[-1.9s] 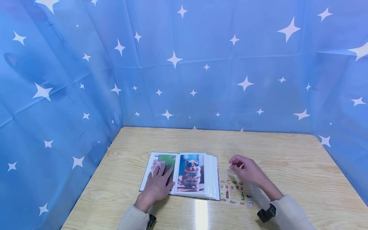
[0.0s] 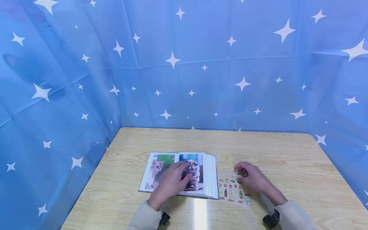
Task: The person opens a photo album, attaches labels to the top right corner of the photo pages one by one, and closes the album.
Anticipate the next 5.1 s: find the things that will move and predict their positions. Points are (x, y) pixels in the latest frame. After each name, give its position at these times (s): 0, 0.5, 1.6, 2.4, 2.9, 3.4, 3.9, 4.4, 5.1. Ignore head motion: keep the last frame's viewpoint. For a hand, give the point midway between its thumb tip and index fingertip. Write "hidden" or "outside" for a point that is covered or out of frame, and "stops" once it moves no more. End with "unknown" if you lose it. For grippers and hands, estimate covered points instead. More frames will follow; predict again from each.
clear sticker sheet: (233, 189) (233, 189) (233, 186) (233, 185) (233, 181) (230, 180) (225, 182) (220, 183) (217, 182)
left hand: (195, 170) (197, 170) (203, 171) (212, 171) (217, 168) (218, 160) (218, 160) (218, 161) (219, 163)
right hand: (240, 176) (241, 176) (241, 173) (243, 169) (242, 165) (237, 165) (234, 167) (232, 169) (228, 171)

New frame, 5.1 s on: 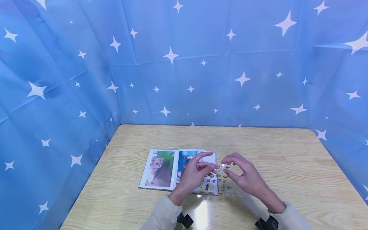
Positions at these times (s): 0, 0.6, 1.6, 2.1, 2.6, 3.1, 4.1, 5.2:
clear sticker sheet: (216, 180) (215, 181) (215, 181) (215, 182) (216, 182) (218, 183) (220, 186) (229, 185)
left hand: (218, 160) (220, 161) (220, 161) (220, 161) (221, 161) (220, 162) (222, 164) (227, 165)
right hand: (227, 168) (226, 169) (227, 170) (226, 170) (227, 170) (228, 170) (231, 166) (233, 162)

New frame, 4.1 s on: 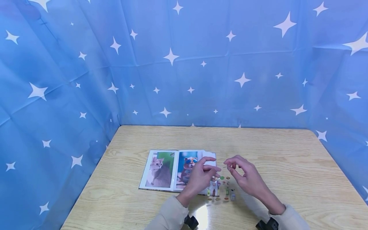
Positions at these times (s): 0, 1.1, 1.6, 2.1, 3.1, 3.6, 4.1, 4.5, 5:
clear sticker sheet: (220, 187) (229, 186) (233, 185) (232, 187) stops
small label sticker: (225, 166) (227, 166) (227, 165) (229, 166) (227, 166) (224, 165) (221, 165) (217, 163) (210, 160)
left hand: (222, 165) (227, 166) (229, 167) (230, 164) (222, 163) (211, 164) (204, 168) (201, 171) (205, 176)
right hand: (231, 167) (233, 163) (234, 163) (235, 163) (234, 163) (231, 163) (228, 164) (224, 162) (217, 159)

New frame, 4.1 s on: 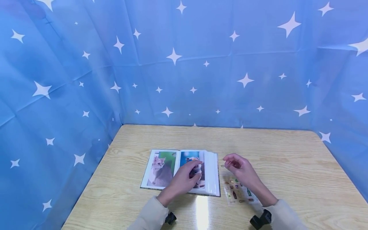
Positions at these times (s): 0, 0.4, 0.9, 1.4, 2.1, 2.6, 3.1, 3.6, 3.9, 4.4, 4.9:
small label sticker: (223, 165) (219, 164) (212, 161) (207, 158) (201, 155) (201, 154) (201, 154) (201, 154) (201, 154) hidden hidden
left hand: (206, 168) (203, 172) (206, 176) (207, 178) unknown
right hand: (230, 164) (226, 162) (219, 159) (214, 155) (209, 151) stops

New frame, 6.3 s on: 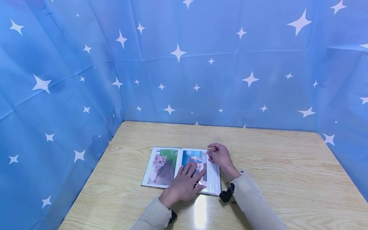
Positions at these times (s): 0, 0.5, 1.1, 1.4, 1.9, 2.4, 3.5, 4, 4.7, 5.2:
right hand: (213, 150) (213, 151) (217, 158) (219, 161) (218, 167) unknown

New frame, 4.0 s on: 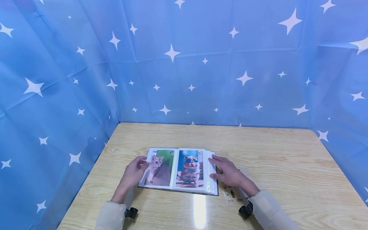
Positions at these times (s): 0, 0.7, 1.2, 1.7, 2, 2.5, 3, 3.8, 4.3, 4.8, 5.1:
photo album with animal pictures: (179, 171) (179, 171) (179, 171) (179, 171) (179, 170) (178, 170) (178, 169) (179, 168) (180, 168) (184, 168) (186, 168)
left hand: (152, 161) (149, 161) (149, 160) (148, 159) (148, 158) (147, 156) (148, 153) (152, 150) (157, 149) (165, 148) (172, 148)

